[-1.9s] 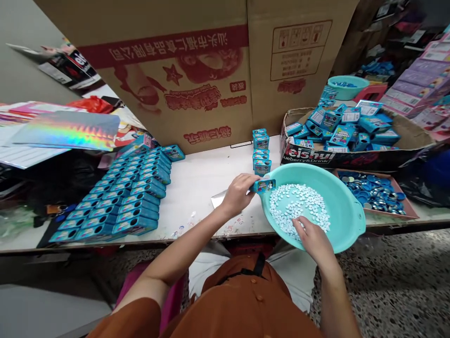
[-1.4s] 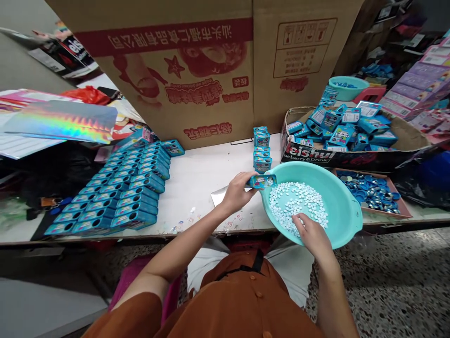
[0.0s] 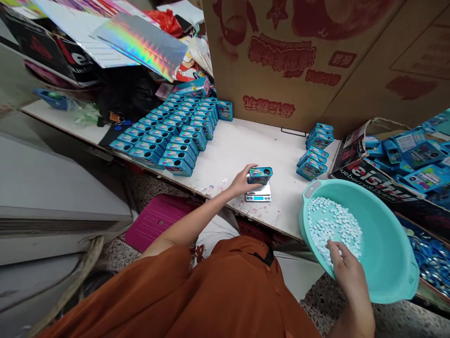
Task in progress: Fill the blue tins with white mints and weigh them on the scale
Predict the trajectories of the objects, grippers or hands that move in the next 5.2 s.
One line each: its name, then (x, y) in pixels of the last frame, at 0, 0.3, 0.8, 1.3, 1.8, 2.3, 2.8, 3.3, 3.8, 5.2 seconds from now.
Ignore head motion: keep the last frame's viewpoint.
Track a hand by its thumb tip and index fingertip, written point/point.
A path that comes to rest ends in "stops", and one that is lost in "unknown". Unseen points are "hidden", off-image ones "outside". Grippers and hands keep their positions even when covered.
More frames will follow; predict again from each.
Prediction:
blue mint tin: (259, 176) (260, 175) (260, 175) (260, 175) (260, 175) (260, 175) (260, 175) (260, 175) (260, 175) (225, 113)
left hand: (261, 185)/(258, 167) (254, 184)/(249, 163) (253, 180)/(249, 161) (252, 180)/(247, 163) (240, 182)/(236, 170) (242, 182)/(238, 171) (237, 185)/(233, 175) (236, 182)/(233, 173) (248, 170)/(247, 160) (237, 108)/(235, 105)
right hand: (329, 243)/(325, 249) (328, 243)/(325, 249) (328, 243)/(325, 249) (331, 241)/(327, 243) (337, 232)/(332, 235) (336, 216)/(332, 217) (271, 161)/(268, 162) (272, 161)/(267, 162) (316, 184)/(308, 184) unknown

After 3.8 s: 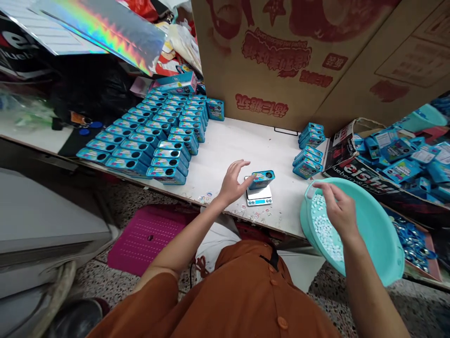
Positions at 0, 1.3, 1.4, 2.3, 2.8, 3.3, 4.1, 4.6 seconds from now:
blue mint tin: (262, 179) (217, 113) stops
blue mint tin: (306, 168) (306, 168) (306, 168) (309, 168) (309, 171) (261, 183) stops
left hand: (253, 176)/(250, 165) (232, 109)/(230, 105) (247, 119)/(248, 112) (305, 172)/(310, 161) (305, 175)/(307, 170) (267, 189)/(262, 177) (235, 184)/(232, 175) (229, 189)/(228, 183)

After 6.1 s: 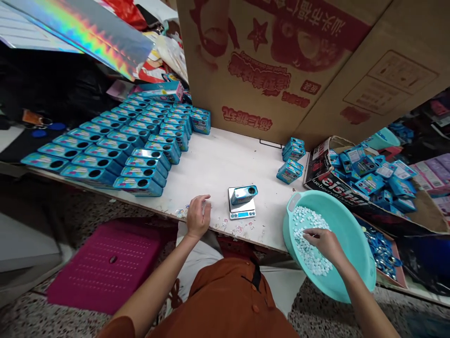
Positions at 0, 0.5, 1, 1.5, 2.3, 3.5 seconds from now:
left hand: (208, 204)/(210, 197) (207, 205)/(209, 198) (207, 206)/(209, 198) (207, 205)/(209, 198) (240, 195)/(243, 187) (250, 206)/(255, 183)
right hand: (304, 235)/(302, 235) (262, 192)/(261, 193) (253, 190)/(250, 190) (259, 190)/(258, 188) (308, 251)/(305, 252) (312, 262)/(310, 260)

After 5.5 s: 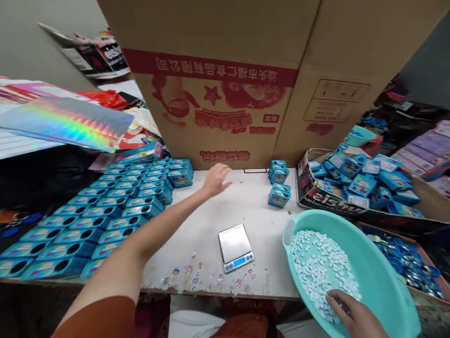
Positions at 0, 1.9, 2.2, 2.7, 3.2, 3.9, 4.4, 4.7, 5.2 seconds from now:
blue mint tin: (278, 198) (259, 220) (237, 235) (236, 235) (236, 236) (236, 236) (292, 234) (312, 242) (304, 240)
left hand: (232, 183)/(231, 171) (258, 227)/(254, 216) (236, 240)/(231, 229) (238, 247)/(229, 225) (211, 248)/(204, 238) (225, 250)/(214, 235) (289, 245)/(287, 228) (312, 253)/(317, 238) (301, 245)/(294, 227)
right hand: (329, 299)/(325, 299) (330, 302)/(326, 298) (330, 301)/(327, 297) (330, 299)/(327, 297) (330, 300)/(328, 297) (322, 298)/(320, 295) (319, 292)/(315, 293) stops

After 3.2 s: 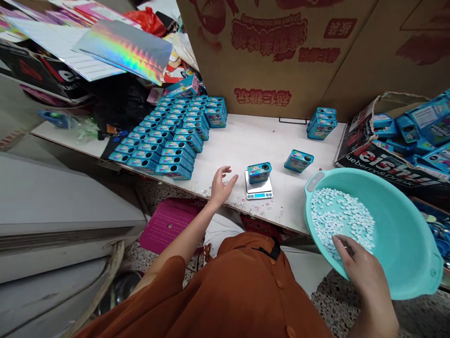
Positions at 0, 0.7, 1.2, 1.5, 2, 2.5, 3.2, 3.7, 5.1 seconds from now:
blue mint tin: (259, 173) (259, 173) (318, 173) (339, 188) (329, 185) (261, 169) (258, 174) (259, 174) (344, 188)
left hand: (236, 176)/(231, 168) (248, 181)/(240, 167) (311, 183)/(316, 166) (335, 197)/(347, 186) (325, 188)/(322, 173) (258, 176)/(253, 168) (258, 184)/(251, 167) (242, 190)/(231, 172) (337, 194)/(355, 187)
right hand: (335, 241)/(334, 241) (327, 238)/(325, 237) (327, 233)/(321, 234) (325, 233)/(321, 232) (326, 233)/(322, 234) (325, 234)/(322, 237) (323, 233)/(321, 235) stops

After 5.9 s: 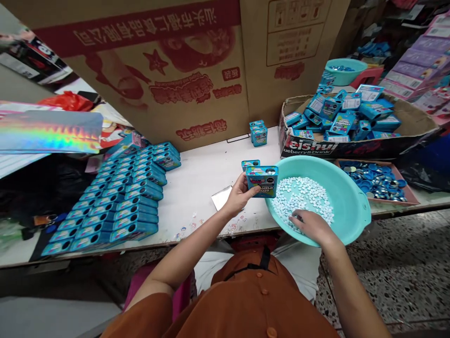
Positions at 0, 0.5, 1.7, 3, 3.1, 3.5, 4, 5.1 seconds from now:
blue mint tin: (262, 180) (218, 196) (218, 196) (275, 179) (274, 177) (241, 176) (217, 194) (220, 195)
left hand: (261, 186)/(257, 176) (220, 201)/(210, 198) (217, 212)/(205, 200) (274, 185)/(278, 172) (274, 184)/(277, 172) (237, 182)/(236, 171) (218, 201)/(213, 196) (195, 219)/(198, 214)

